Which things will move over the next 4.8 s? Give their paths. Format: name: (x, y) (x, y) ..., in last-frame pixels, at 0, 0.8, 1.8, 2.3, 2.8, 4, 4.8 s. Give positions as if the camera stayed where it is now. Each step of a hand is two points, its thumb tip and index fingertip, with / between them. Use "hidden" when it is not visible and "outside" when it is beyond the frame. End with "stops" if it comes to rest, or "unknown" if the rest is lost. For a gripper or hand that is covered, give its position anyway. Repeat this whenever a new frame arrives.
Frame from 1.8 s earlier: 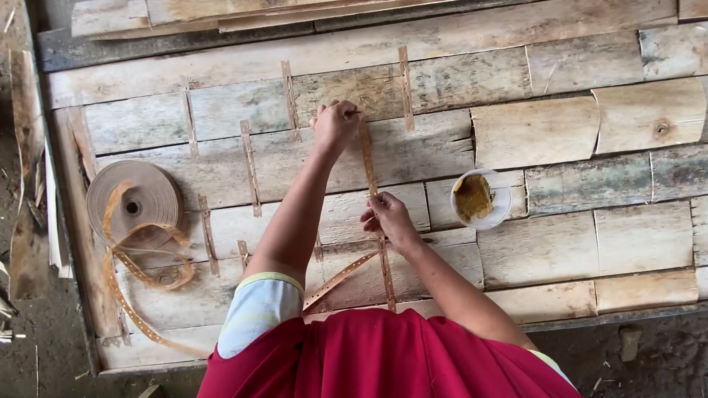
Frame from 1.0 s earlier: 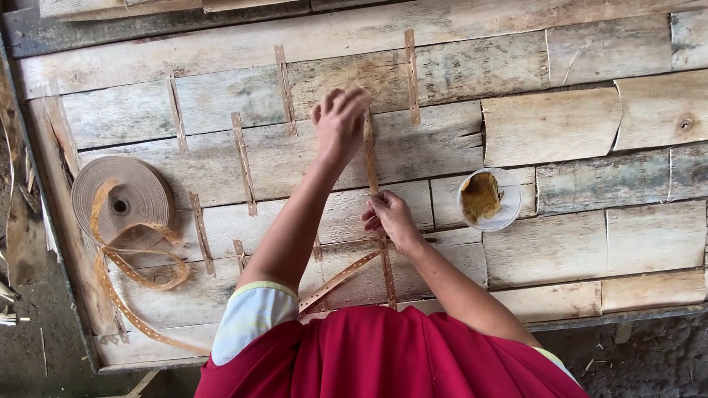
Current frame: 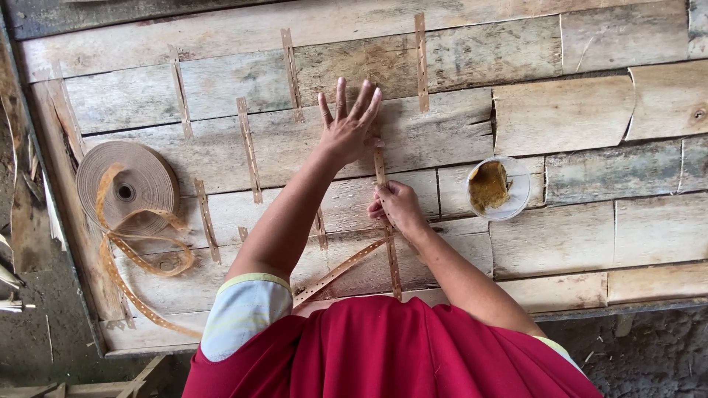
perforated brown paper tape: (379, 168) (383, 172) (387, 185) (374, 174) (401, 180) (395, 165) (395, 182)
left hand: (380, 140)/(376, 93) (385, 162)/(384, 126) (384, 179)/(390, 136) (383, 179)/(392, 137) (383, 183)/(388, 138) (387, 182)/(387, 142) (386, 187)/(377, 136)
right hand: (378, 184)/(376, 193) (380, 183)/(377, 195) (383, 183)/(376, 188) (367, 171)/(372, 178) (368, 110)/(402, 86) (357, 96)/(398, 69) (364, 116)/(399, 83)

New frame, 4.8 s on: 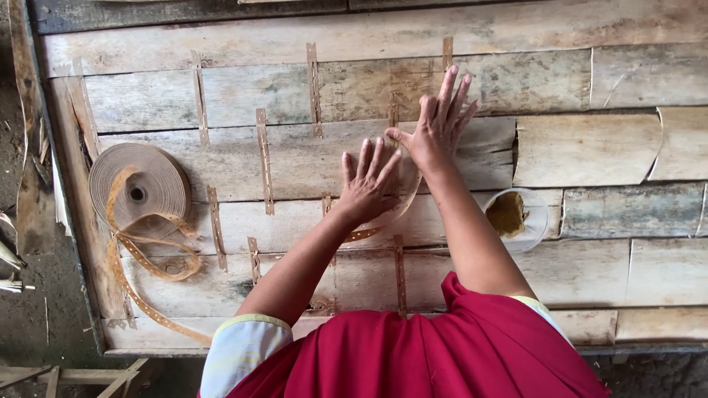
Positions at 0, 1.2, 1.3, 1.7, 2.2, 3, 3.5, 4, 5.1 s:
perforated brown paper tape: (409, 199) (409, 251) (421, 257) (500, 261) (513, 230) (442, 234) (450, 274) (486, 275) (435, 225)
clear plastic cup with yellow sponge: (515, 219) (515, 219) (515, 219) (515, 219) (515, 219) (459, 186) (513, 219) (509, 213) (509, 213)
left hand: (400, 203)/(395, 152) (395, 180)/(401, 148) (409, 208)/(419, 159) (454, 277)/(454, 269) (441, 251)/(432, 255) (439, 251)/(438, 253) (447, 314)/(445, 286) (445, 270)/(462, 273) (435, 183)/(434, 178)
right hand: (383, 131)/(422, 103) (398, 207)/(430, 185) (426, 204)/(437, 195) (572, 255)/(565, 221) (603, 212)/(600, 196) (445, 238)/(446, 213) (488, 271)/(464, 257) (487, 286)/(473, 288) (433, 254)/(427, 259)

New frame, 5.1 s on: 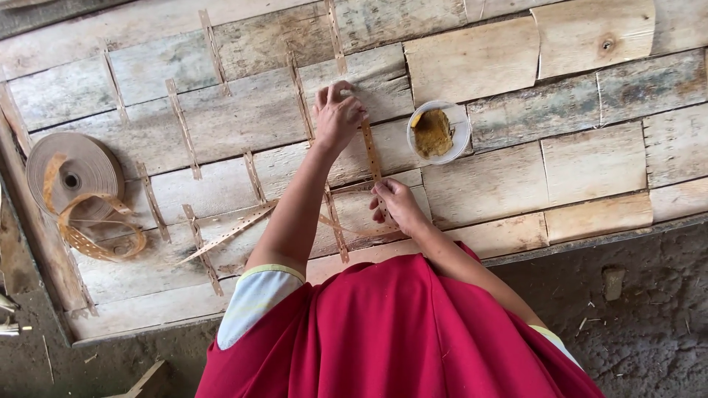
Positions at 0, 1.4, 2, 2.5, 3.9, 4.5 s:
perforated brown paper tape: (372, 155) (374, 166) (375, 167) (377, 176) (383, 192) (389, 207)
left hand: (363, 114)/(361, 109) (371, 137)/(369, 115) (373, 142)/(370, 116) (376, 158)/(371, 116) (382, 185)/(385, 151) (379, 190)/(369, 139)
right hand: (377, 183)/(373, 190) (376, 182)/(374, 192) (375, 182)/(373, 194) (376, 183)/(373, 194) (380, 192)/(381, 202) (374, 142)/(384, 130)

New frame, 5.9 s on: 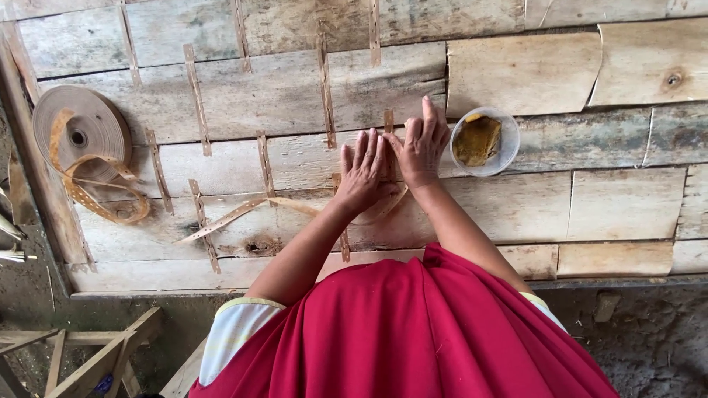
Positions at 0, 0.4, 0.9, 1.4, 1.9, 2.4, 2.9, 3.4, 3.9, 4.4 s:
perforated brown paper tape: (396, 199) (390, 202) (352, 216) (398, 241) (384, 231) (432, 160) (447, 178) (491, 202) (532, 178) (497, 166)
clear plastic cup with yellow sponge: (485, 142) (485, 142) (485, 142) (485, 142) (485, 142) (485, 142) (477, 144) (517, 223) (517, 223) (487, 189)
left hand: (393, 193)/(382, 138) (390, 188)/(387, 130) (383, 167)/(386, 133) (383, 124)/(382, 92) (406, 92)/(405, 57) (419, 175)/(430, 150) (407, 209)/(406, 209) (432, 230)/(426, 236) (453, 210)/(451, 216) (455, 199)/(454, 206)
right hand: (381, 130)/(410, 127) (391, 158)/(410, 141) (389, 197)/(408, 173) (394, 193)/(403, 192) (376, 181)/(381, 180) (465, 137)/(470, 122) (508, 145)/(527, 126) (559, 177)/(584, 175) (674, 176)/outside (454, 215)/(461, 183)

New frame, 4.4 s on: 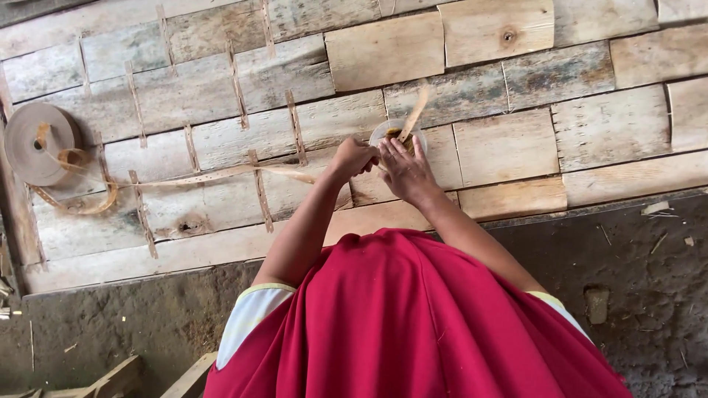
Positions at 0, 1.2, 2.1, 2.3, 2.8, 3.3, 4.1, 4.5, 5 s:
perforated brown paper tape: (407, 127) (360, 73) (341, 80) (347, 74) (378, 89) (382, 100) (379, 99) (377, 96) (383, 84)
clear plastic cup with yellow sponge: (398, 143) (415, 148) stops
left hand: (374, 154)/(376, 162) (347, 172)/(366, 167) (334, 40)/(332, 41) (329, 28)/(331, 31) (340, 67)/(341, 72) (351, 92)/(348, 91) (345, 87)/(345, 84) stops
right hand: (381, 175)/(380, 145) (371, 87)/(372, 91) (343, 96)/(347, 99) (352, 103)/(366, 94) (417, 81)/(428, 68) (418, 88)/(431, 80) (419, 89)/(431, 77) (414, 78)/(426, 63) (417, 63)/(431, 46)

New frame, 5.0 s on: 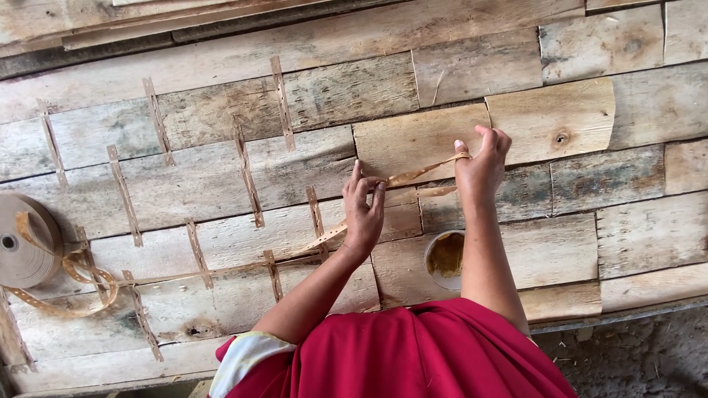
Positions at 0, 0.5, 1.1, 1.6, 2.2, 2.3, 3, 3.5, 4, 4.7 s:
perforated brown paper tape: (418, 172) (417, 175) (415, 176) (402, 168) (360, 173) (360, 176) (331, 158) (360, 168) stops
left hand: (383, 185)/(384, 182) (384, 187)/(384, 184) (382, 188)/(383, 187) (378, 173)/(379, 173) (349, 123)/(348, 126) (348, 126)/(346, 131) (275, 78)/(278, 84) (339, 94)/(346, 93) (358, 101)/(352, 96) (358, 104)/(348, 91)
right hand: (458, 147)/(477, 134) (457, 149)/(476, 134) (456, 151)/(475, 136) (442, 170)/(456, 156) (370, 229)/(374, 221) (369, 229)/(372, 226) (379, 233)/(366, 231) (380, 232)/(368, 232) (372, 224)/(365, 224) (373, 222)/(366, 223)

